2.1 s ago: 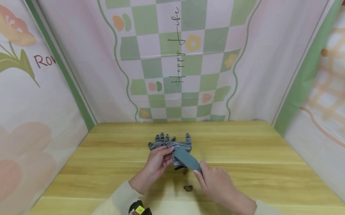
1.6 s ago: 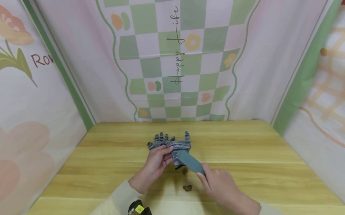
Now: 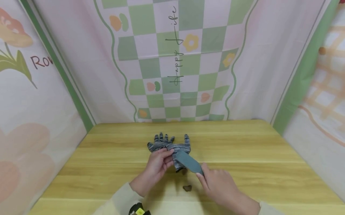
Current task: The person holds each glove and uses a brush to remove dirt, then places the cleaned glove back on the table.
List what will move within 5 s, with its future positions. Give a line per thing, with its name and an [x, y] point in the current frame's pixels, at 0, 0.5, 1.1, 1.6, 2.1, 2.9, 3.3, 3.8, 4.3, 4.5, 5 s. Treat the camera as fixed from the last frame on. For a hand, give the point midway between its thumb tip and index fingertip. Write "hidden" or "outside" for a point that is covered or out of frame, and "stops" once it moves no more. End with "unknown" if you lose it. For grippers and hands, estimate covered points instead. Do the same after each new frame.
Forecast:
blue-grey cleaning brush: [195, 167] [200, 169] [196, 162] [193, 165] [198, 168] [197, 153] [191, 149] [188, 151] [189, 151] [189, 152] [192, 154]
right hand: [206, 174] [211, 175] [208, 171] [204, 173] [209, 174] [207, 161] [199, 156] [194, 158] [190, 162] [190, 162] [195, 160]

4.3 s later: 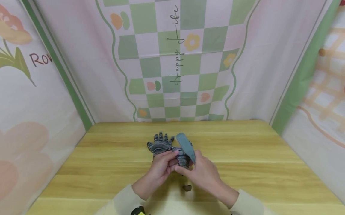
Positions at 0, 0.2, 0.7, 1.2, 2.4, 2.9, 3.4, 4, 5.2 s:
grey striped knit glove: [182, 157] [182, 157] [183, 155] [188, 160] [183, 158] [186, 160] [187, 165] [191, 169] [188, 161]
blue-grey cleaning brush: [189, 151] [190, 152] [192, 154] [194, 153] [194, 157] [201, 172] [199, 157] [201, 154] [206, 148]
left hand: [187, 152] [187, 151] [184, 148] [188, 155] [185, 155] [184, 157] [184, 164] [188, 168] [188, 160]
right hand: [190, 162] [190, 162] [195, 160] [199, 159] [197, 162] [199, 167] [206, 165] [204, 158] [209, 156]

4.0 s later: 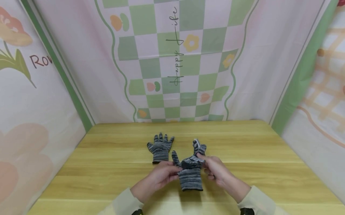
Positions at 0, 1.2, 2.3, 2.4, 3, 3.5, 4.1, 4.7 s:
grey striped knit glove: [190, 169] [188, 161] [176, 150] [176, 149] [177, 147] stops
blue-grey cleaning brush: [201, 154] [205, 149] [195, 161] [194, 161] [193, 162] [194, 164] [197, 165] [195, 160]
left hand: [188, 169] [187, 160] [181, 147] stops
right hand: [204, 158] [209, 156] [203, 171] [203, 171] [202, 172] [203, 174] [208, 175] [206, 172]

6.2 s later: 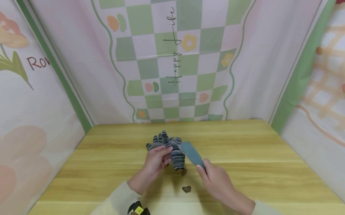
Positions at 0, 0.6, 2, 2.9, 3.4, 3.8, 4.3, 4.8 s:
blue-grey cleaning brush: [196, 159] [192, 165] [198, 160] [193, 165] [200, 160] [193, 162] [190, 170] [203, 163]
right hand: [207, 169] [203, 176] [208, 169] [203, 175] [210, 171] [204, 173] [202, 180] [213, 174]

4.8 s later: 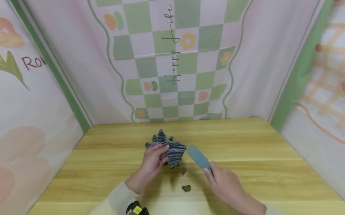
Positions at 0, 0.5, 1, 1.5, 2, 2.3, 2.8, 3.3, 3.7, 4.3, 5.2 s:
grey striped knit glove: [175, 150] [175, 154] [174, 152] [174, 153] [174, 152] [173, 151] [175, 148] [183, 142] [188, 141] [192, 142] [190, 145]
blue-grey cleaning brush: [203, 162] [192, 159] [200, 160] [192, 160] [194, 163] [197, 165] [210, 164] [216, 164] [222, 160] [223, 160] [221, 165]
left hand: [171, 149] [174, 153] [173, 150] [174, 151] [174, 151] [172, 150] [176, 142] [184, 137] [190, 135] [195, 136] [191, 140]
right hand: [213, 173] [202, 170] [210, 170] [203, 172] [204, 175] [207, 174] [219, 171] [225, 172] [231, 171] [232, 169] [228, 168]

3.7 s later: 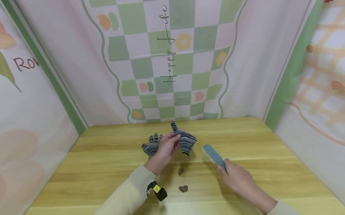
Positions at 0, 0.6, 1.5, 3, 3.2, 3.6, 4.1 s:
left hand: [186, 135] [191, 136] [188, 140] [187, 146] [188, 147] [190, 151] [185, 151]

